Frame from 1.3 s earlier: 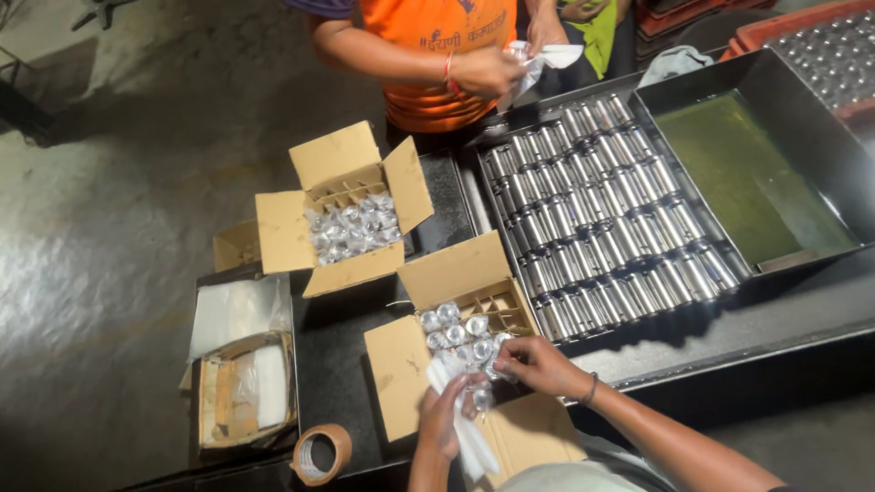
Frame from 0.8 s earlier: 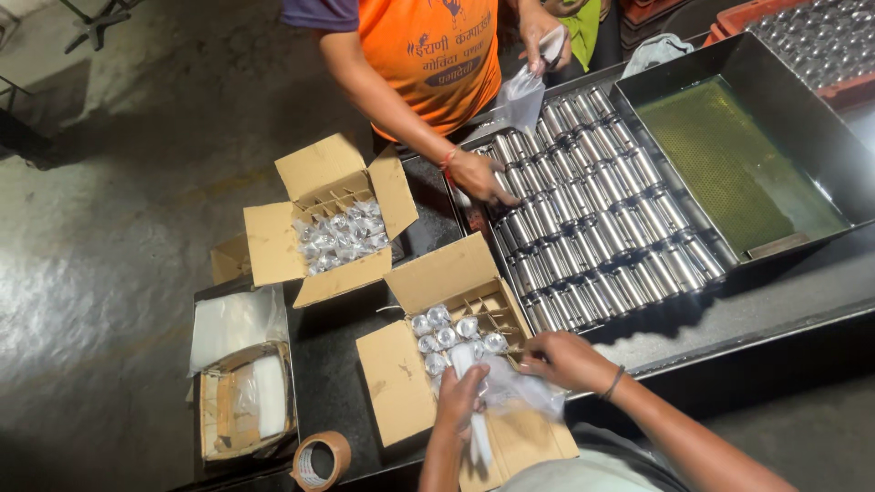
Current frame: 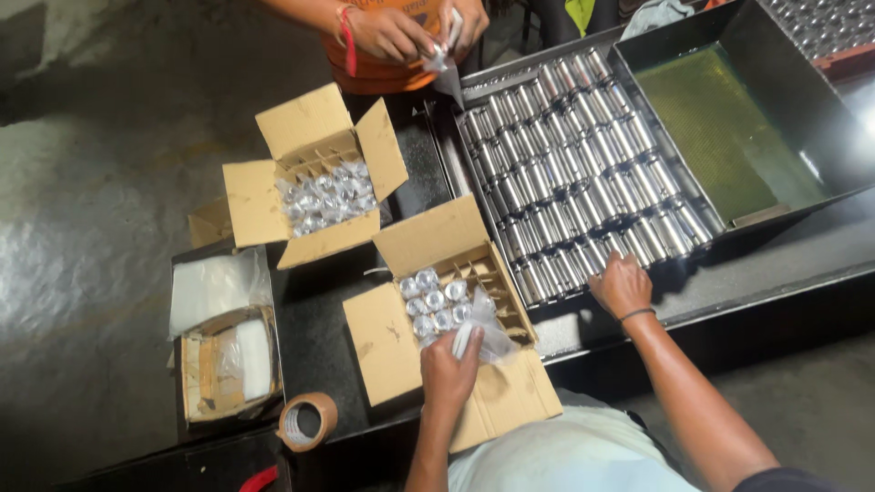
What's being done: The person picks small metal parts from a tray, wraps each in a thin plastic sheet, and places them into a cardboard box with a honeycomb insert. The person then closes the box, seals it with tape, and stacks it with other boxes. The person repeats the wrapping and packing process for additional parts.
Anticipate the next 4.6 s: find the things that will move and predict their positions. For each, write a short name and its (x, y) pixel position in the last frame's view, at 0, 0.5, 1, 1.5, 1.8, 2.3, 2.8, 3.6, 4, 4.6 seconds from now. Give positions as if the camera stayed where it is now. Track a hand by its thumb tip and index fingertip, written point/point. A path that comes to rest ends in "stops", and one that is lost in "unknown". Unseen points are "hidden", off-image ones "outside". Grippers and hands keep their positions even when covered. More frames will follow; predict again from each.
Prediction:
stack of white plastic sheets: (461, 344) (480, 346) (449, 381) (455, 404) (481, 380) (448, 348) (465, 333) (449, 401) (455, 390) (478, 344)
thin clear plastic sheet: (488, 325) (465, 298) (476, 349) (447, 274) stops
shiny metal cylinder: (617, 254) (514, 330) (488, 360) (447, 273) stops
thin clear plastic sheet: hidden hidden hidden hidden (473, 325) (482, 337) (500, 311) (507, 241) (466, 265) (466, 265)
shiny metal cylinder: hidden hidden hidden hidden hidden hidden (543, 290) (517, 251) (466, 265) (466, 265)
left hand: (480, 330)/(472, 334) (488, 342)/(486, 339) (438, 339)/(449, 344) (455, 372)/(459, 363) (461, 348)/(465, 336) (470, 340)/(463, 343) (479, 323)/(475, 325) (437, 357)/(440, 361) (455, 359)/(454, 346) (497, 344)/(494, 342)
right hand: (593, 276)/(615, 264) (542, 325)/(533, 344) (509, 351)/(493, 332) (483, 289)/(475, 259) (491, 331)/(493, 333) (545, 306)/(551, 263) (565, 283)/(552, 297) (501, 259)/(509, 237) (482, 322)/(487, 303) (508, 347)/(501, 304)

